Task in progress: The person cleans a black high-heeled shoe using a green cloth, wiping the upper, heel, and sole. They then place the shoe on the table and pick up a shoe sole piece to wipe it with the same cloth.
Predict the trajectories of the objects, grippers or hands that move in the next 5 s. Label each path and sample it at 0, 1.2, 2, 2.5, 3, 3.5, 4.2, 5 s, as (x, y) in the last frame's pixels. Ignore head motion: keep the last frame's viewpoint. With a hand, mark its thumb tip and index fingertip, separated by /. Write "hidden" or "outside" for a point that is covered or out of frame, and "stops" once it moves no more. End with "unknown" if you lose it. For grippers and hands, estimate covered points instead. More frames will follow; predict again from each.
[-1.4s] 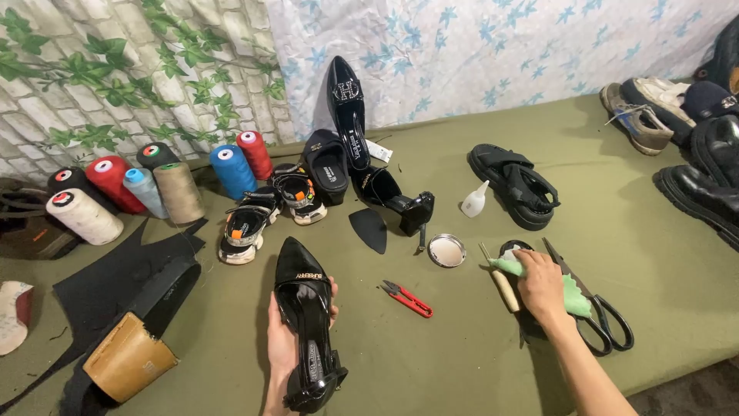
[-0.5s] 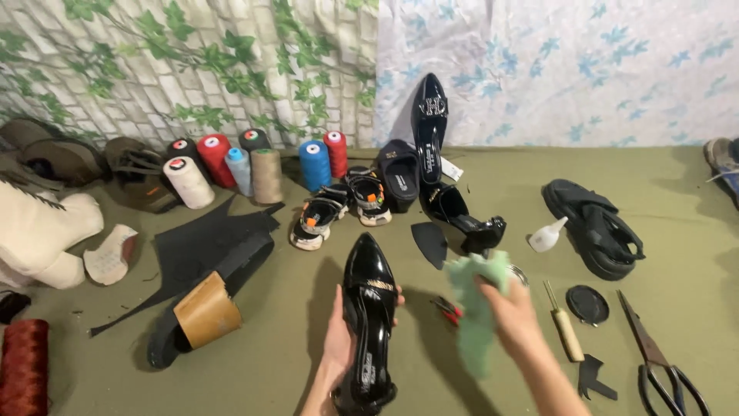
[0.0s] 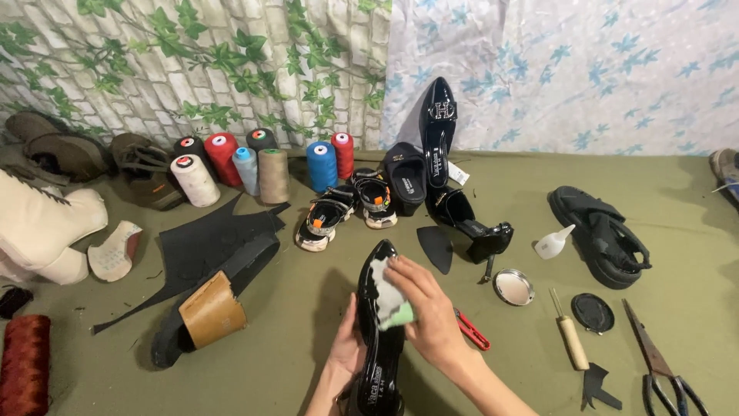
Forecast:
black patent high-heeled shoe with gold lettering: (379, 329) (406, 337) (439, 357) (434, 350) (433, 347) (422, 345) (406, 338) (382, 317)
green cloth: (394, 299) (494, 365) stops
left hand: (356, 296)/(394, 289) (379, 306)/(414, 297) (401, 331)/(410, 300) (424, 341)/(412, 305) (418, 337)/(410, 304) (401, 338)/(404, 303) (401, 337)/(384, 321) (377, 303)/(375, 298)
right hand: (415, 312)/(387, 270) (405, 369)/(424, 309) (432, 381)/(427, 322) (435, 375)/(419, 330) (430, 373)/(418, 324) (414, 379)/(406, 323) (401, 365)/(431, 306) (475, 369)/(477, 366)

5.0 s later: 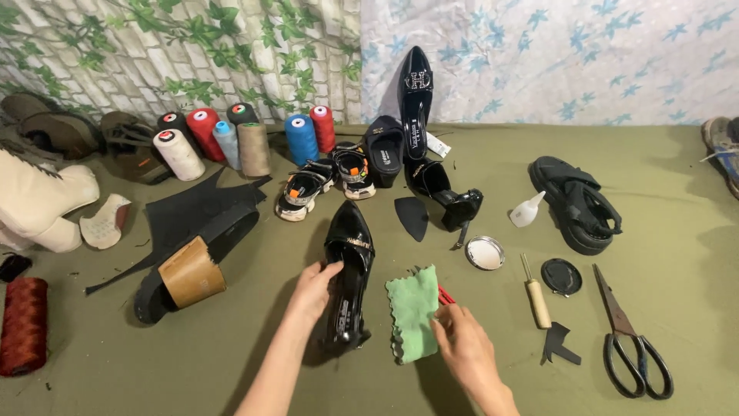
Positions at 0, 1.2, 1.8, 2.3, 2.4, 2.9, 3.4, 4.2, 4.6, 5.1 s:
black patent high-heeled shoe with gold lettering: (349, 277) (356, 277) (351, 271) (345, 270) (342, 271) (342, 272) (337, 260) (323, 253) stops
green cloth: (413, 312) (413, 312) (413, 312) (413, 312) (413, 312) (415, 316) (392, 296) (377, 284) (374, 284) (370, 283)
left hand: (342, 263)/(344, 260) (353, 287)/(339, 279) (344, 292)/(356, 273) (333, 292)/(351, 271) (333, 293)/(348, 277) (331, 294)/(344, 280) (328, 280)/(337, 277) (318, 274)/(339, 257) stops
right hand: (434, 324)/(437, 322) (419, 322)/(435, 315) (426, 322)/(434, 316) (427, 322)/(435, 316) (426, 323)/(434, 316) (428, 318)/(434, 314) (399, 290)/(403, 280) (406, 292)/(404, 281) stops

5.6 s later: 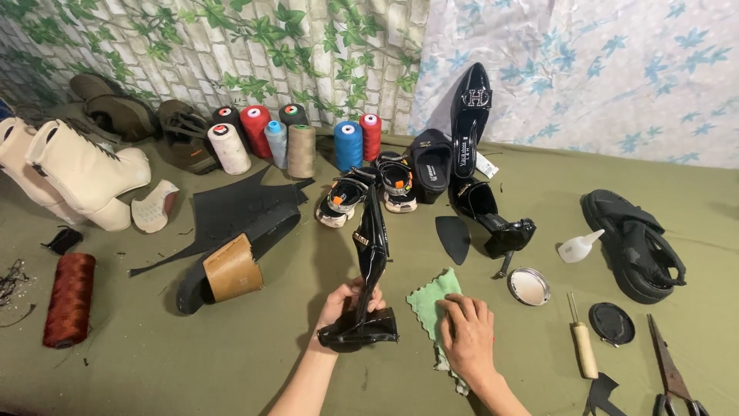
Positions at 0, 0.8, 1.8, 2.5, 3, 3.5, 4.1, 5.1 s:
black patent high-heeled shoe with gold lettering: (371, 268) (374, 268) (389, 273) (395, 274) (400, 275) (385, 278) (379, 276) (378, 275)
green cloth: (432, 314) (432, 314) (432, 314) (434, 314) (434, 313) (434, 312) (439, 296) (426, 310)
left hand: (363, 289)/(372, 283) (365, 287)/(373, 277) (381, 293)/(390, 281) (387, 297)/(397, 279) (392, 298)/(400, 277) (382, 290)/(387, 270) (377, 281)/(380, 270) (374, 281)/(368, 268)
right hand: (444, 317)/(440, 304) (444, 316)/(440, 304) (444, 317)/(441, 304) (444, 317)/(440, 304) (444, 317)/(440, 305) (445, 314)/(440, 305) (433, 307)/(440, 303) (436, 333)/(433, 310)

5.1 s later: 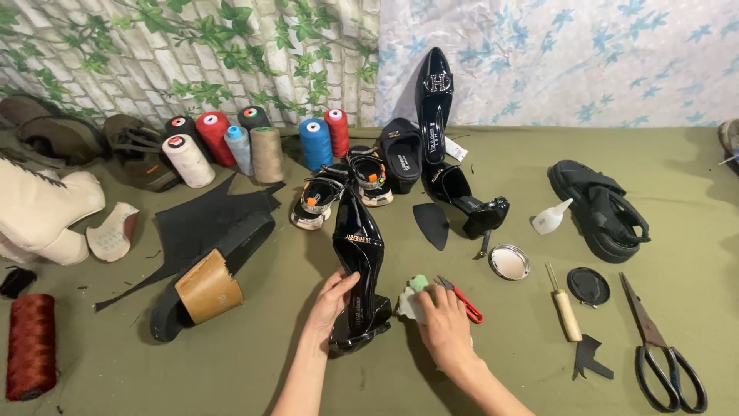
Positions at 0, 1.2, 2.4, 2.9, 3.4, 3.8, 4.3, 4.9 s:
black patent high-heeled shoe with gold lettering: (361, 272) (359, 278) (368, 276) (378, 282) stops
green cloth: (413, 299) (592, 295) (604, 295) (415, 218) (393, 210) (397, 211) (400, 221) (400, 232)
left hand: (357, 278)/(351, 266) (359, 281)/(360, 272) (368, 285)/(372, 267) (376, 292)/(379, 273) (379, 295)/(383, 266) stops
right hand: (426, 320)/(420, 298) (601, 302)/(588, 289) (614, 286)/(605, 265) (425, 234)/(409, 200) (419, 236)/(389, 209) (420, 238)/(394, 215) (421, 246)/(393, 226) (422, 259)/(394, 232)

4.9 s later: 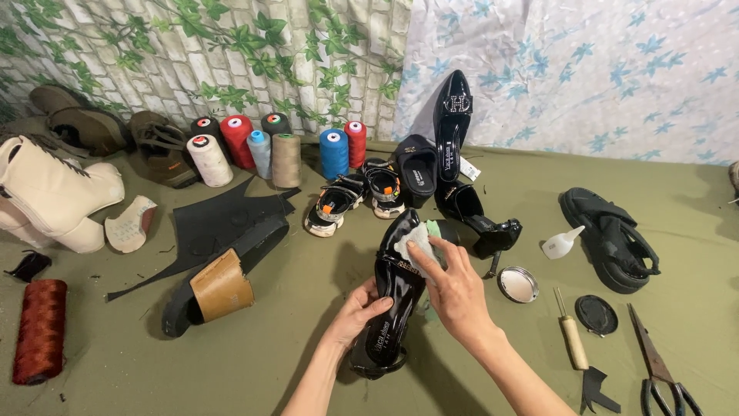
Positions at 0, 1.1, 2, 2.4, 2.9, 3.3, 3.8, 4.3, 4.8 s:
green cloth: (418, 245) (417, 259) (422, 279) (419, 280) (417, 222) (413, 231) (418, 242) (418, 215) (407, 230)
right hand: (437, 274)/(413, 245) (433, 282)/(412, 255) (436, 295)/(422, 265) (431, 299)/(422, 269) (410, 256)/(409, 228) (409, 262)/(400, 240) (419, 273)/(409, 259) (413, 243)/(406, 226) (404, 257)/(391, 249)

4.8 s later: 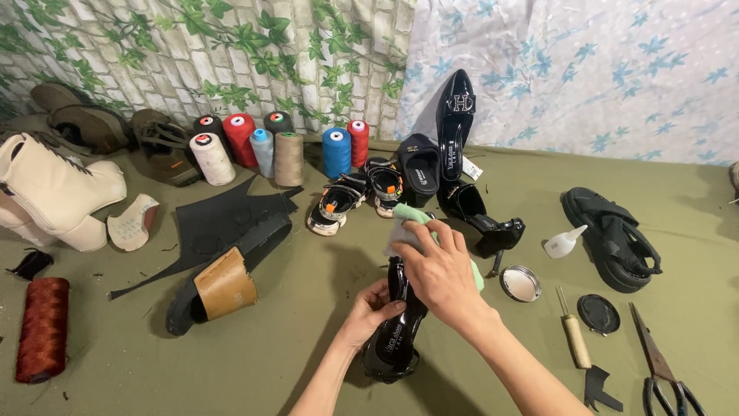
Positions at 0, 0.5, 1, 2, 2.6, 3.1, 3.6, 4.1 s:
black patent high-heeled shoe with gold lettering: (403, 300) (405, 296) (396, 290) (375, 275) stops
green cloth: (411, 229) (421, 226) (429, 261) (397, 265) (449, 315) (614, 315) (641, 371) (637, 371)
left hand: (404, 304)/(405, 290) (403, 303)/(406, 285) (395, 297)/(398, 285) (376, 284)/(380, 275) (374, 284)/(378, 280) stops
right hand: (409, 255)/(396, 247) (429, 248)/(414, 237) (438, 265)/(425, 249) (403, 292)/(392, 267) (473, 305)/(454, 285) (614, 323)/(611, 306) (600, 323)/(598, 310) (598, 322)/(596, 311)

